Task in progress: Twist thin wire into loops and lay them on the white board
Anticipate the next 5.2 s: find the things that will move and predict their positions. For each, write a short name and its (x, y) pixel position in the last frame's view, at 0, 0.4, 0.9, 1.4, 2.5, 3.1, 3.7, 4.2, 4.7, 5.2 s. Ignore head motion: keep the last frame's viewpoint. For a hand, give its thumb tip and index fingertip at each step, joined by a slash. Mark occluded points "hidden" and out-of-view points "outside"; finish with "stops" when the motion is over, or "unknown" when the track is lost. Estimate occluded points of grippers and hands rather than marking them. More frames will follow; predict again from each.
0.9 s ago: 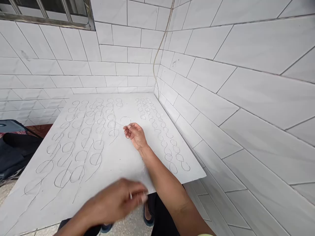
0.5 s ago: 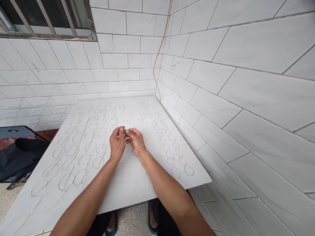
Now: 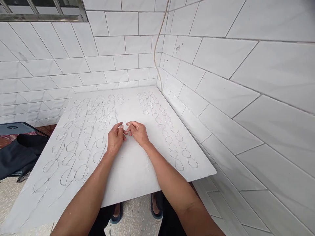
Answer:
thin wire loop: (125, 127) (125, 128) (125, 129) (126, 130) (125, 128) (127, 129) (129, 132) (131, 135) (131, 136) (127, 133)
left hand: (124, 126)/(125, 124) (124, 127)/(125, 126) (124, 128)/(124, 127) (125, 130)/(127, 129) (123, 127)/(124, 128) (126, 131)/(128, 133) (128, 134)/(128, 137) (129, 138)/(130, 138) (129, 140)/(130, 142) (125, 135)/(127, 139)
right hand: (130, 124)/(126, 127) (130, 123)/(126, 124) (130, 124)/(126, 124) (128, 127)/(124, 128) (126, 127)/(123, 129) (130, 124)/(128, 128) (130, 123)/(131, 129) (132, 124)/(135, 130) (131, 123)/(136, 130) (127, 129)/(127, 130)

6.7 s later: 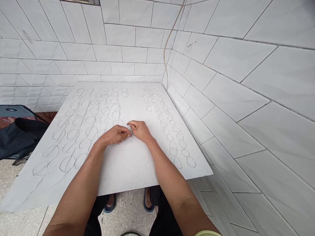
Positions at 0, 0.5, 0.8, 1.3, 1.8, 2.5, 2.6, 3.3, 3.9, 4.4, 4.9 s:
thin wire loop: (131, 132) (133, 124) (138, 123) (135, 123) (133, 123) (130, 125) (130, 124) (127, 125) (125, 125) stops
left hand: (128, 137)/(130, 139) (127, 118)/(130, 120) (132, 119)/(136, 125) (131, 122)/(132, 125) (127, 121)/(129, 122) (124, 120)/(124, 120) (125, 120)/(123, 115) (123, 123)/(125, 126) (121, 122)/(122, 123) (122, 123)/(122, 122) (120, 115)/(123, 118)
right hand: (132, 125)/(126, 126) (142, 115)/(138, 115) (144, 114)/(141, 113) (142, 115)/(139, 113) (140, 116)/(135, 114) (136, 118)/(132, 117) (135, 119)/(131, 119) (129, 124)/(130, 128) stops

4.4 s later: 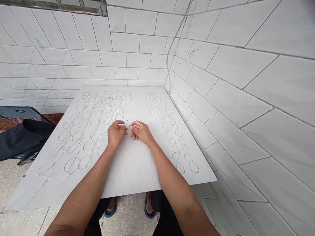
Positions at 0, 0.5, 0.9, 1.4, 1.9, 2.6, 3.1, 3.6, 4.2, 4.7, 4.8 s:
left hand: (125, 126)/(125, 125) (124, 118)/(126, 121) (131, 125)/(132, 127) (130, 124)/(130, 120) (125, 121)/(126, 119) (126, 122)/(127, 125) (126, 124)/(127, 128) (125, 124)/(128, 123) (127, 124)/(129, 123) (124, 124)/(126, 123) (124, 123)/(126, 123)
right hand: (130, 127)/(131, 128) (130, 128)/(132, 129) (131, 125)/(132, 133) (131, 126)/(132, 129) (129, 126)/(131, 129) (133, 122)/(134, 126) (129, 125)/(132, 128) (133, 122)/(132, 128) stops

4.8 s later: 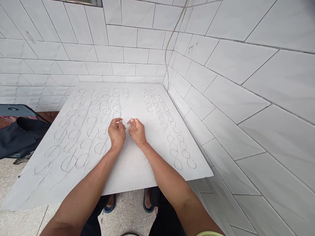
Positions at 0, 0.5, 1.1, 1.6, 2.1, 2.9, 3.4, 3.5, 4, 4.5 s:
right hand: (131, 118)/(129, 125) (137, 116)/(133, 122) (129, 119)/(129, 127) (128, 121)/(127, 128) (130, 119)/(130, 126) (130, 118)/(130, 125) (130, 119)/(129, 127) (131, 118)/(131, 126) (131, 119)/(129, 125) (127, 123)/(126, 129)

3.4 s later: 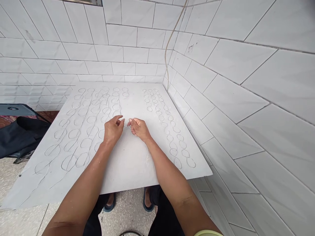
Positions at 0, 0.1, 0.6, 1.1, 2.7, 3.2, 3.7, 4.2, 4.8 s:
thin wire loop: (126, 123) (126, 122) (125, 122) (123, 122) (150, 116) (156, 117) (152, 114) stops
thin wire loop: (125, 94) (125, 94) (125, 94) (125, 94) (125, 94) (125, 94) (125, 94) (125, 95) (125, 103)
left hand: (124, 121)/(125, 118) (124, 120)/(124, 114) (121, 118)/(123, 119) (116, 118)/(119, 119) (149, 118)/(149, 115) (156, 117)/(154, 116) (135, 122)/(135, 121) (135, 128)/(137, 130) (137, 128)/(139, 130)
right hand: (129, 118)/(129, 126) (131, 118)/(130, 125) (131, 118)/(129, 125) (127, 122)/(126, 129) (123, 135)/(125, 136) (123, 132)/(125, 135) (139, 117)/(136, 121) (129, 103)/(125, 101) (129, 107)/(127, 110)

